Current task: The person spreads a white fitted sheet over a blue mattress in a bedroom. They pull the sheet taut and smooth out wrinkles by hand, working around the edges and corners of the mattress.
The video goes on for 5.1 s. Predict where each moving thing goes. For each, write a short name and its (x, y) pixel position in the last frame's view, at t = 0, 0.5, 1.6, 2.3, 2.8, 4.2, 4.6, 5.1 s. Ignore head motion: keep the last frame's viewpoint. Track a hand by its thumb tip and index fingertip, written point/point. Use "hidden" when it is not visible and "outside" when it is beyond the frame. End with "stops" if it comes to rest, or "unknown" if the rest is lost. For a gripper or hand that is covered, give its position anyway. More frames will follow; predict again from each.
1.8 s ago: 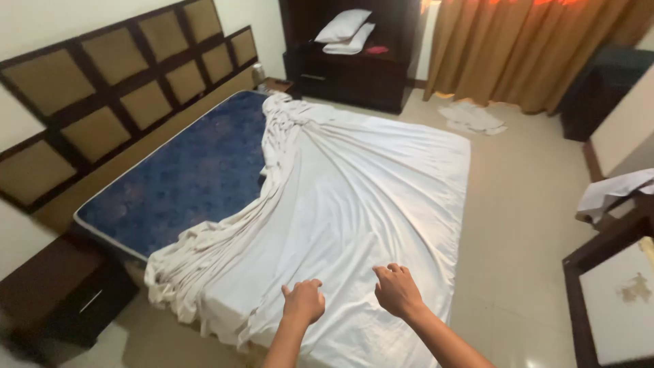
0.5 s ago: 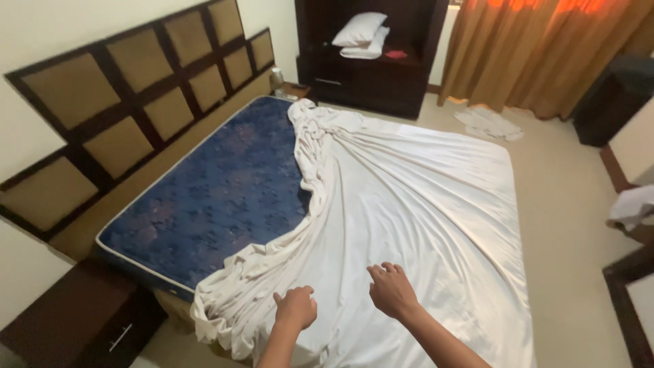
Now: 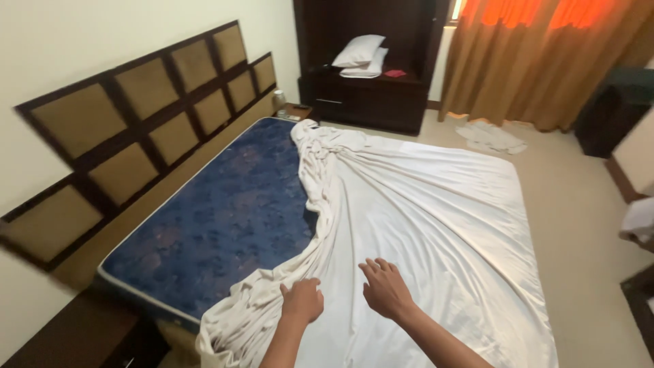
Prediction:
left hand: (319, 294)/(317, 284) (284, 257)/(288, 247) (256, 271)/(253, 247) (246, 257)/(249, 234) (246, 259)/(249, 236) (240, 233)/(248, 213) (244, 257)/(251, 236) (271, 281)/(275, 258)
right hand: (367, 285)/(362, 264) (333, 264)/(337, 244) (307, 280)/(315, 256) (276, 277)/(289, 256) (281, 275)/(294, 255) (260, 252)/(274, 236) (269, 273)/(286, 258) (294, 289)/(314, 281)

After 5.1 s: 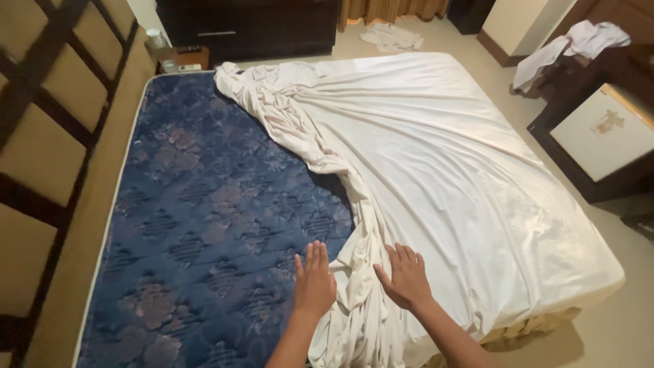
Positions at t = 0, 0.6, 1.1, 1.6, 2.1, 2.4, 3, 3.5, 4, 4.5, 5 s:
white fitted sheet: (434, 184) (434, 184) (434, 184) (390, 218) (357, 244) (330, 262) (344, 259) (360, 249) (333, 273) (320, 287) (326, 269)
left hand: (333, 275)/(320, 245) (328, 261)/(312, 243) (328, 251)/(318, 228) (328, 255)/(333, 239) (281, 288)/(279, 274) (251, 309)/(249, 291) (279, 286)/(263, 262) (280, 282)/(279, 268) (234, 313)/(226, 299) (214, 312)/(200, 301) (250, 303)/(237, 283)
right hand: (376, 267)/(390, 246) (346, 251)/(360, 235) (335, 244)/(344, 228) (344, 250)/(344, 237) (287, 273)/(287, 259) (256, 288)/(255, 273) (291, 289)/(288, 271) (308, 272)/(317, 254) (264, 299)/(274, 273) (244, 316)/(254, 291) (272, 297)/(271, 275)

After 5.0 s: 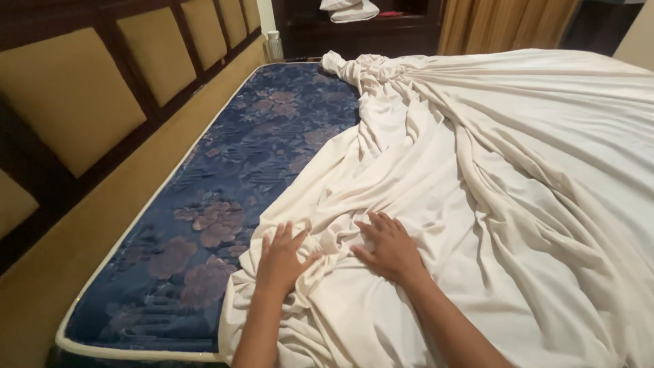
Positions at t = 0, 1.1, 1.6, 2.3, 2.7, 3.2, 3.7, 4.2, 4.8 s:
white fitted sheet: (455, 199) (421, 212) (473, 214) (489, 217) (496, 216) (504, 217) (506, 208) (500, 217) (515, 218)
left hand: (320, 256)/(308, 224) (208, 278)/(206, 261) (432, 269)/(402, 237) (390, 264)/(400, 251) (329, 281)/(340, 265) (404, 265)/(377, 233) (442, 261)/(442, 243) (381, 272)/(385, 261) (438, 272)/(396, 246)
right hand: (354, 249)/(357, 220) (285, 257)/(287, 246) (471, 249)/(475, 226) (456, 252)/(457, 248) (401, 258)/(402, 247) (451, 264)/(454, 244) (520, 256)/(512, 253) (474, 274)/(472, 259) (472, 286)/(462, 257)

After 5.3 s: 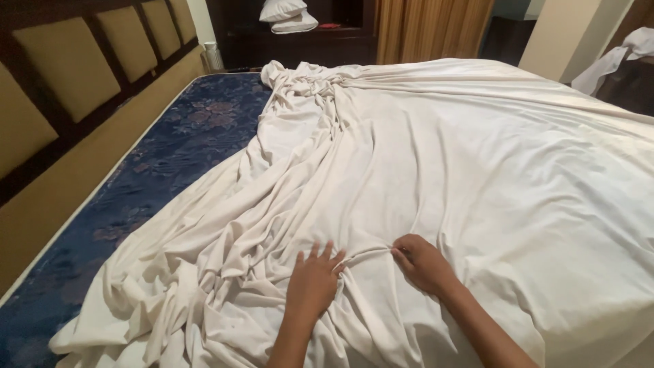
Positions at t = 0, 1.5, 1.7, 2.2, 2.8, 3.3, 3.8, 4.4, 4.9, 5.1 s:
white fitted sheet: (388, 204) (360, 193) (355, 186) (341, 188) (336, 187) (357, 179) (375, 177) (440, 182) (452, 183) (453, 180)
left hand: (342, 269)/(342, 250) (331, 226)/(309, 204) (326, 225)/(302, 208) (318, 241)/(301, 217) (311, 244)/(292, 222) (316, 241)/(301, 223) (306, 248)/(292, 230) (476, 253)/(444, 233) (472, 248)/(459, 232) (474, 245)/(462, 229)
right hand: (394, 251)/(396, 249) (346, 222)/(349, 200) (341, 217)/(343, 198) (339, 232)/(340, 214) (338, 237)/(339, 214) (355, 225)/(362, 206) (356, 231)/(368, 214) (488, 242)/(481, 224) (493, 228)/(499, 234) (494, 225)/(500, 234)

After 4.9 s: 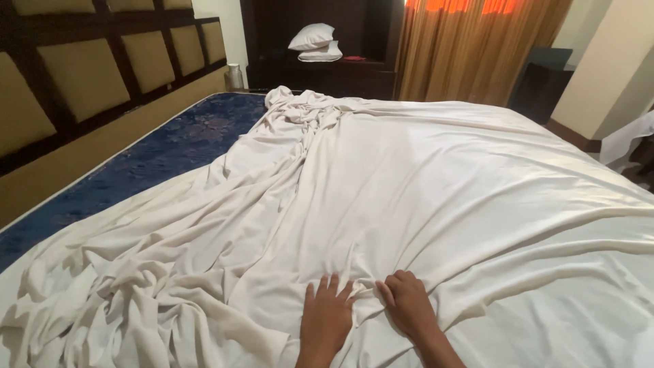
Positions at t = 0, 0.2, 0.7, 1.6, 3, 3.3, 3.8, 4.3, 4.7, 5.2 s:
white fitted sheet: (353, 227) (354, 224) (343, 223) (356, 217) (386, 222) (398, 209) (415, 217) (410, 229) (379, 255) (356, 236)
left hand: (352, 302)/(350, 280) (353, 299)/(352, 278) (352, 310)/(354, 296) (378, 298)/(365, 271) (453, 329)/(434, 295) (502, 353)/(498, 312) (507, 351)/(506, 343) outside outside/(435, 332) (320, 303)/(317, 281)
right hand: (379, 284)/(388, 293) (383, 281)/(391, 292) (384, 292)/(389, 302) (401, 286)/(402, 281) (550, 315)/(556, 298) (556, 304)/(557, 287) (599, 331)/(603, 348) outside outside/(532, 365) (343, 298)/(355, 273)

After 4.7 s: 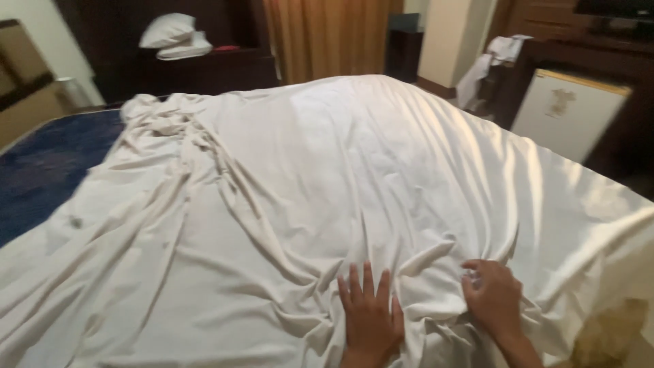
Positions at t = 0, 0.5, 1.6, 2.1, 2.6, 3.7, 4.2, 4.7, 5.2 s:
white fitted sheet: (322, 220) (295, 208) (269, 209) (313, 199) (323, 202) (239, 199) (208, 208) (227, 223) (225, 222)
left hand: (398, 302)/(388, 271) (276, 284)/(267, 264) (253, 316)/(215, 291) (360, 311)/(323, 280) (363, 309)/(331, 275) (174, 319)/(133, 292) (171, 308)/(138, 281) (192, 306)/(177, 283) (262, 290)/(241, 263)
right hand: (463, 277)/(466, 268) (298, 272)/(304, 244) (291, 287)/(278, 273) (364, 271)/(356, 264) (376, 261)/(370, 259) (319, 258)/(323, 248) (189, 310)/(175, 284) (219, 289)/(210, 276) (278, 271)/(273, 267)

